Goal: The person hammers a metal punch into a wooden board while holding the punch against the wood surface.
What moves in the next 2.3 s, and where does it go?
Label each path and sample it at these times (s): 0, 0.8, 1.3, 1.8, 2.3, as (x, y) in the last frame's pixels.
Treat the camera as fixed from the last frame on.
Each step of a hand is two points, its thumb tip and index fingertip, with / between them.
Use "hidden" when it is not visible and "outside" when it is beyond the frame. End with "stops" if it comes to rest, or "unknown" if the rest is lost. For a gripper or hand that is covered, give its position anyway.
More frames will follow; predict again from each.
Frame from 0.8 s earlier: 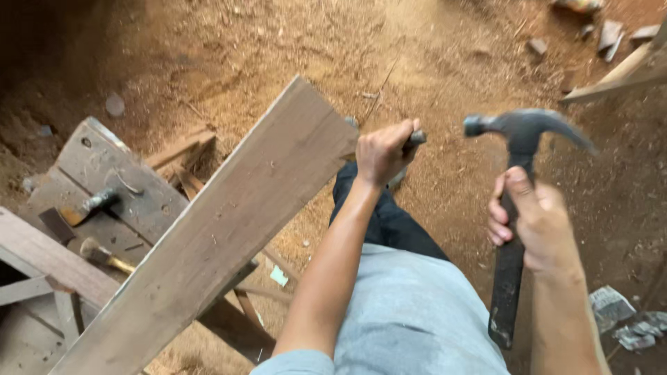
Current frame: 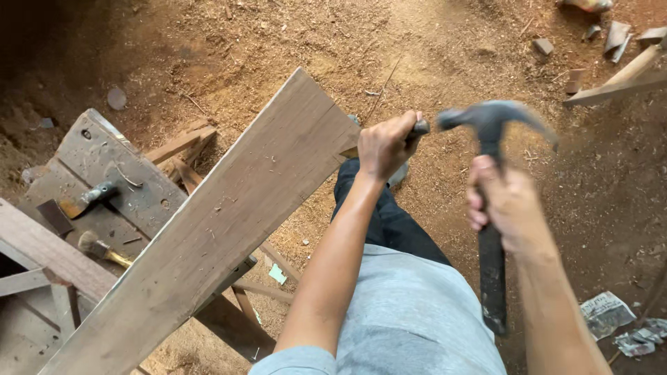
claw hammer with black handle: (490, 179) (476, 182) (507, 187) (489, 186) (476, 197)
metal punch: (388, 140) (387, 138) (385, 139) (389, 142) (376, 147)
left hand: (424, 122)/(417, 120) (421, 121)/(413, 122) (418, 120)/(410, 120) (418, 126)/(410, 124) (408, 129)/(397, 134)
right hand: (486, 164)/(480, 185) (467, 165)/(468, 183) (488, 166)/(481, 184) (473, 167)/(475, 191) (463, 186)/(464, 204)

